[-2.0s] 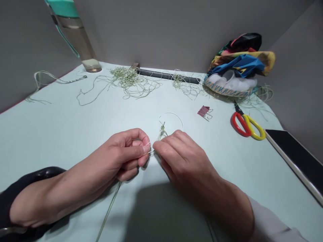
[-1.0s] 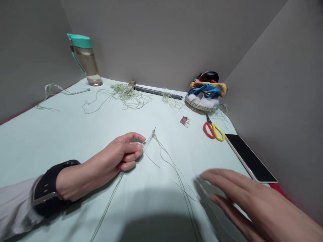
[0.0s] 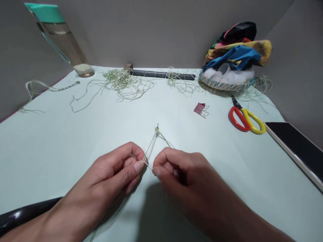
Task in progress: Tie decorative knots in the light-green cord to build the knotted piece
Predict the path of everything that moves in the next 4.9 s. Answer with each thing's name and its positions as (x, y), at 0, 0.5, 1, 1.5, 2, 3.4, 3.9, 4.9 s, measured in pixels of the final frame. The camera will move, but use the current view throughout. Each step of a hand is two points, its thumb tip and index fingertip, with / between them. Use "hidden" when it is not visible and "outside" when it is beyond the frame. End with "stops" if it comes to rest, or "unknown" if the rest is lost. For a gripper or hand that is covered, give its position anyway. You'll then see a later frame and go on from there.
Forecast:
left hand: (151, 158)/(142, 175) (146, 156)/(145, 175) (144, 157)/(142, 177) (143, 159)/(139, 176) (141, 166)/(136, 175) (127, 145)/(151, 146) (133, 133)/(160, 127) (135, 146)/(158, 138)
right hand: (158, 173)/(161, 186) (173, 156)/(176, 163) (194, 130)/(197, 136) (198, 123)/(200, 131) (202, 129)/(203, 138) (182, 163)/(179, 169) (167, 141)/(158, 132) (171, 142)/(157, 136)

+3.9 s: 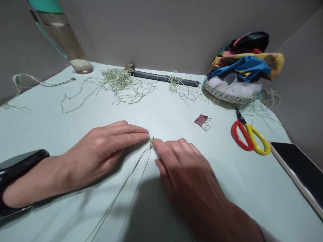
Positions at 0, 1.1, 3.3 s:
left hand: (124, 144)/(155, 140) (126, 160)/(152, 154) unknown
right hand: (162, 156)/(154, 144) (166, 158)/(152, 149) (162, 159)/(161, 182)

